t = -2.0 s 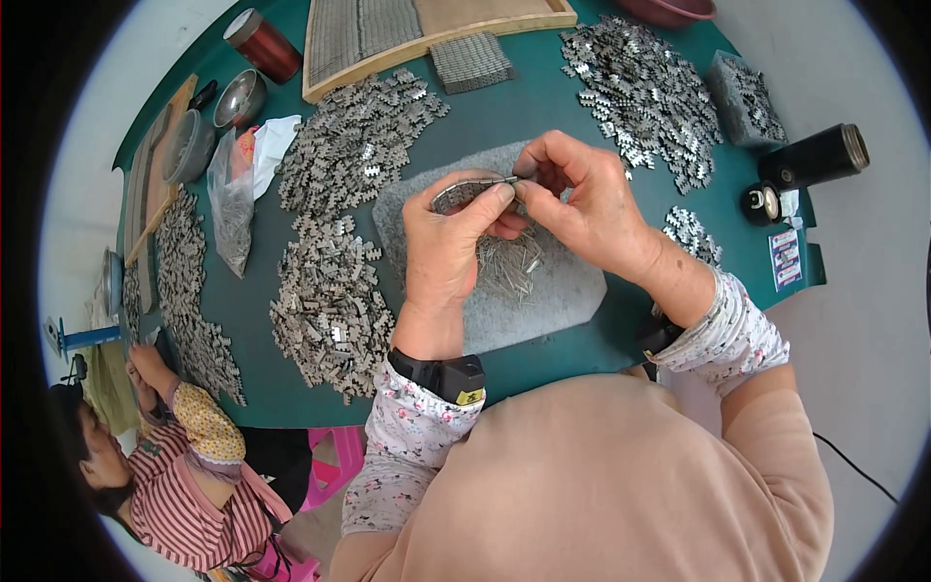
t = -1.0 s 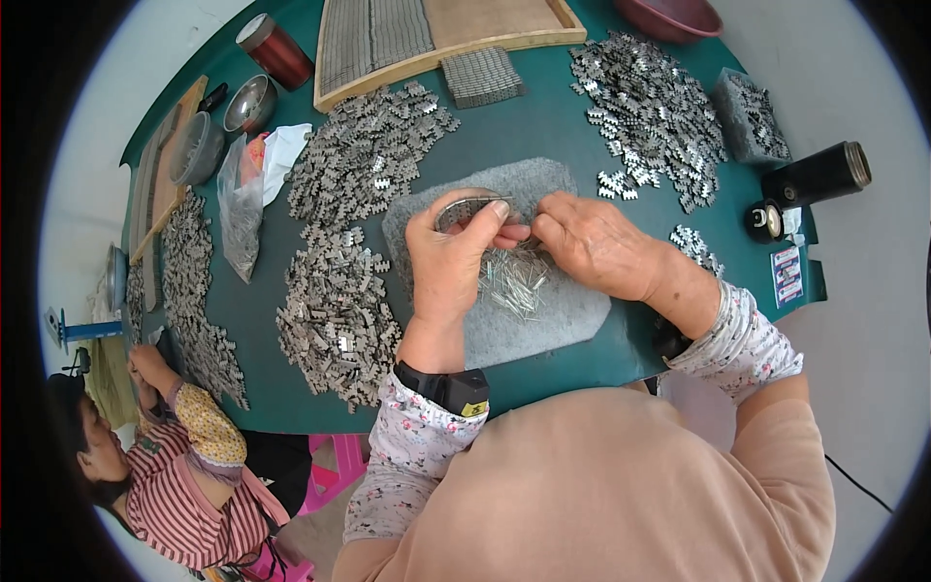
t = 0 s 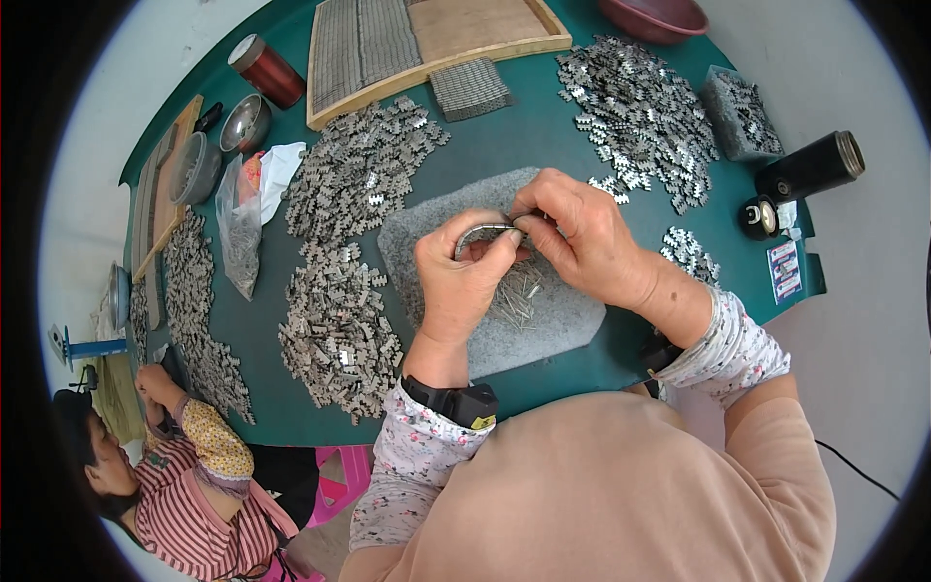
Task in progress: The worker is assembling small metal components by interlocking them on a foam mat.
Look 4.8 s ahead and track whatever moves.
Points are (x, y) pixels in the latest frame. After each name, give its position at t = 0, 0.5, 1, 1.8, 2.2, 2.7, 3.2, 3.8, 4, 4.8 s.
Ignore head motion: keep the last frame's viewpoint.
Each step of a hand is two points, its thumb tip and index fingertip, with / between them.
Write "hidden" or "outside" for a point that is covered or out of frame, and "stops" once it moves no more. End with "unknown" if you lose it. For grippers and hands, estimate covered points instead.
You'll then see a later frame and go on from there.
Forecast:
long metal link watch band: (482, 228) (478, 227) (476, 224) (482, 225) (481, 234) (451, 216) (475, 226) (482, 226) (481, 225) (442, 215)
left hand: (513, 234)/(514, 223) (513, 234)/(515, 225) (505, 225)/(507, 224) (494, 223)/(504, 218) (509, 226)/(511, 227) (483, 209)/(487, 205) (516, 226)/(512, 222) (520, 228)/(522, 224) (522, 226)/(523, 220) (477, 207)/(482, 206)
right hand: (530, 221)/(528, 209) (531, 227)/(530, 209) (527, 246)/(517, 212) (523, 244)/(518, 210) (571, 245)/(570, 214) (669, 233)/(678, 222) (550, 242)/(552, 227) (549, 230)/(543, 211) (548, 229)/(545, 212) (558, 259)/(552, 244)

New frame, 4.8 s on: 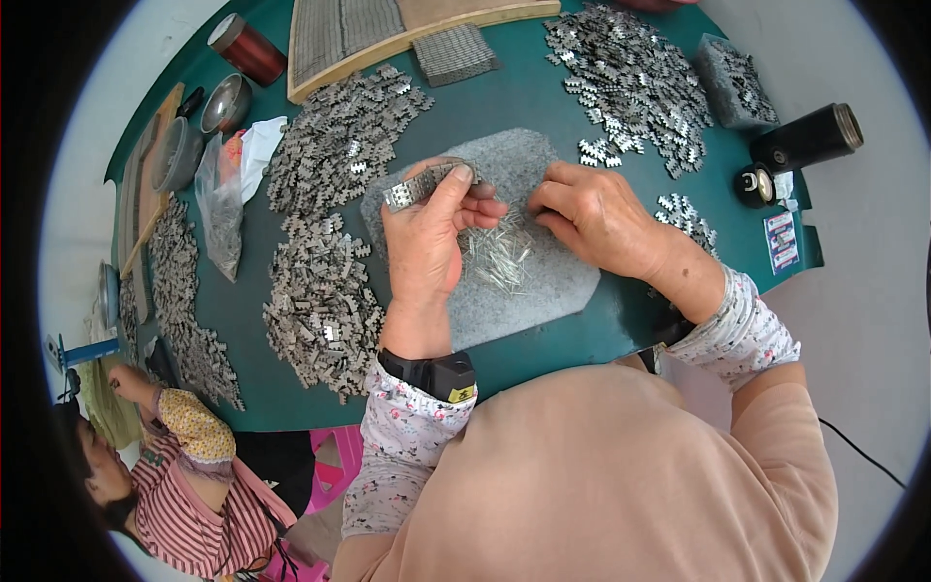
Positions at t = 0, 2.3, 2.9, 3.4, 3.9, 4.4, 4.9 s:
long metal link watch band: (426, 179) (457, 193) (467, 150) (464, 79) (447, 76) hidden hidden
left hand: (463, 169)/(468, 168) (494, 184)/(500, 176) (472, 147)/(477, 137) (441, 94)/(429, 87) (366, 102)/(343, 102) (317, 278)/(320, 281) (297, 281)/(305, 282)
right hand: (549, 224)/(543, 208) (517, 210)/(513, 171) (505, 145)/(507, 137) (498, 73)/(500, 62) (468, 85)/(471, 68) (382, 280)/(379, 269) (375, 314)/(366, 301)

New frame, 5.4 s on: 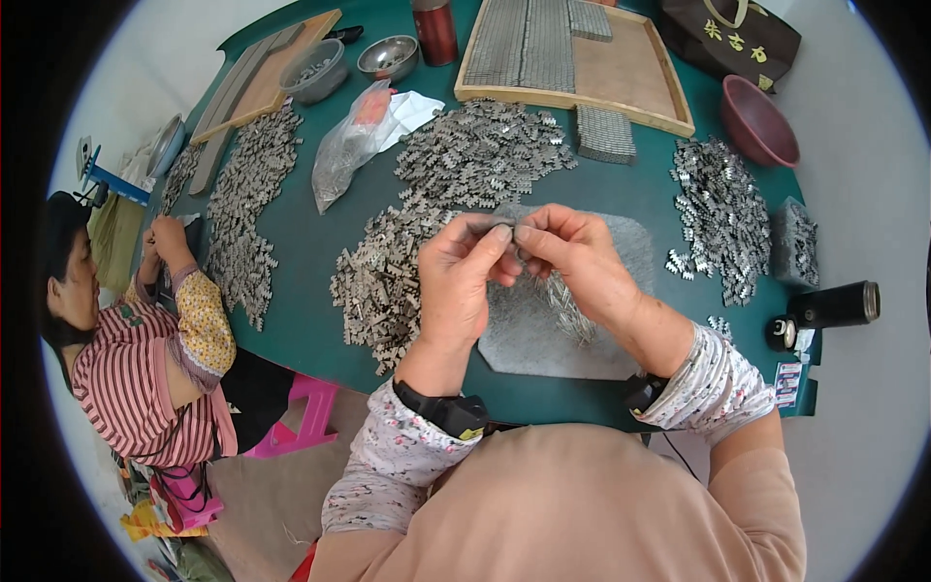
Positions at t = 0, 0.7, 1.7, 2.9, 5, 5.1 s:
short metal watch band segment: (509, 227) (489, 191) (525, 211) (522, 201) (507, 204) (509, 202)
left hand: (501, 227)/(504, 220) (487, 193)/(494, 186) (526, 218)/(528, 214) (517, 202)/(521, 206) stops
right hand: (519, 230)/(518, 238) (528, 182)/(534, 173) (544, 215)/(541, 202) (540, 206)/(543, 195) (639, 216)/(631, 207) (633, 203)/(624, 191)

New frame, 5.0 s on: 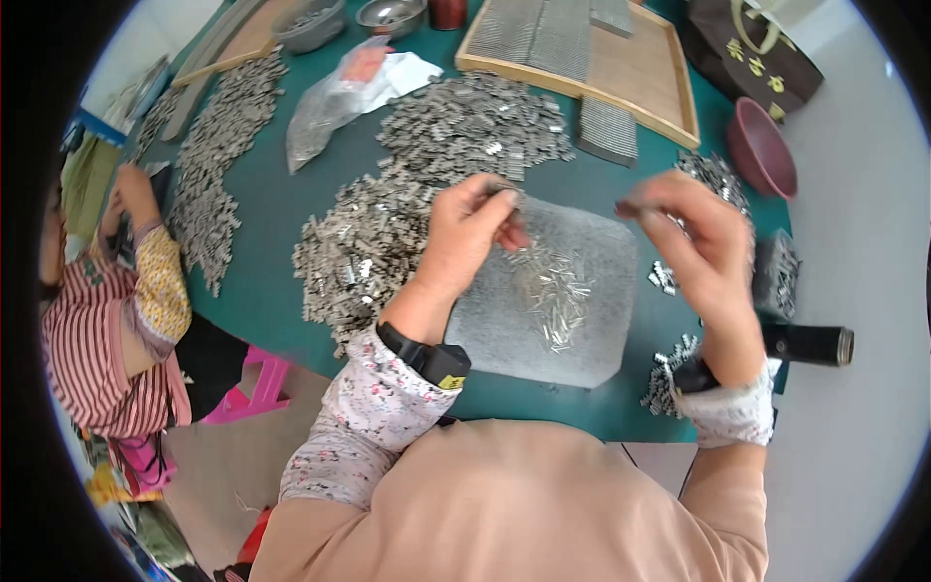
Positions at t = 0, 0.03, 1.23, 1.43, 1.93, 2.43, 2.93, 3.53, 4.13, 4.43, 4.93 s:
short metal watch band segment: (502, 189) (505, 187) (495, 192) (493, 189) (495, 192) (550, 214) (545, 215) (550, 219) (560, 233) (568, 240) (578, 250)
left hand: (515, 195)/(521, 198) (515, 195)/(521, 198) (494, 184)/(496, 189) (491, 183)/(493, 187) (496, 184)/(499, 190) (553, 213)/(557, 212) (550, 213)/(553, 217) (557, 224)/(558, 226) (565, 237)/(570, 239) (574, 246)/(579, 245) (579, 255)/(587, 253)
right hand: (649, 234)/(643, 221) (641, 215)/(634, 200) (726, 549)/outside (742, 486)/(648, 533) (789, 352)/(736, 348) (629, 271)/(628, 258) (598, 287)/(603, 282) (621, 266)/(624, 261) (606, 264)/(607, 254) (608, 269)/(609, 252) (599, 249)/(597, 245)

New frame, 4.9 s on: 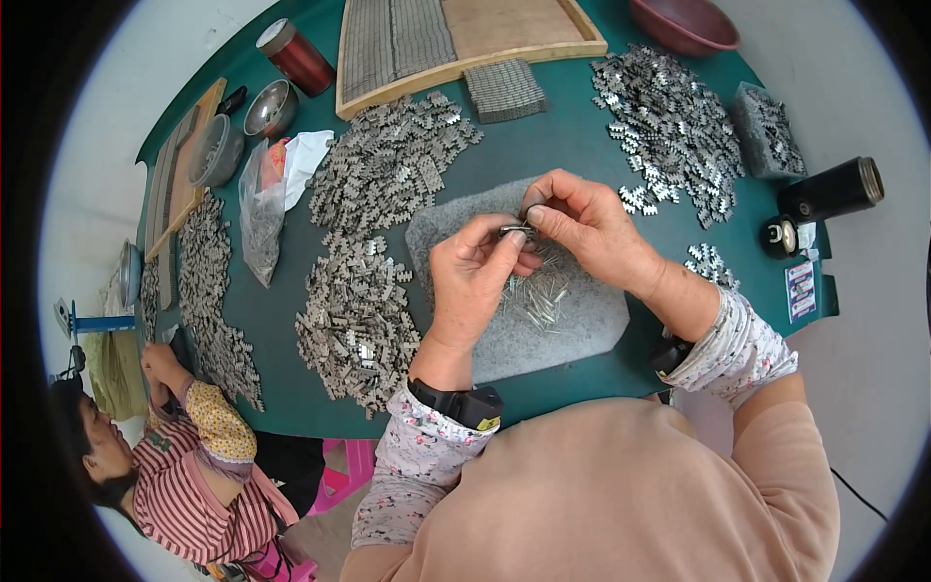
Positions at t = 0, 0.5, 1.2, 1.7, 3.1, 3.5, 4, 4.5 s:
short metal watch band segment: (514, 228) (511, 227) (487, 217) (488, 217) (518, 230) (521, 231) (517, 234) (506, 224)
left hand: (517, 233)/(526, 225) (514, 230)/(527, 230) (492, 219)/(501, 220) (493, 219)/(503, 219) (523, 237)/(534, 231) (525, 236)/(535, 230) (512, 234)/(527, 231) (491, 228)/(506, 225)
right hand: (531, 217)/(529, 214) (531, 223)/(529, 213) (555, 208)/(548, 188) (564, 225)/(566, 217) (528, 216)/(526, 214) (532, 218)/(531, 214) (524, 262)/(514, 216) (515, 251)/(495, 206)

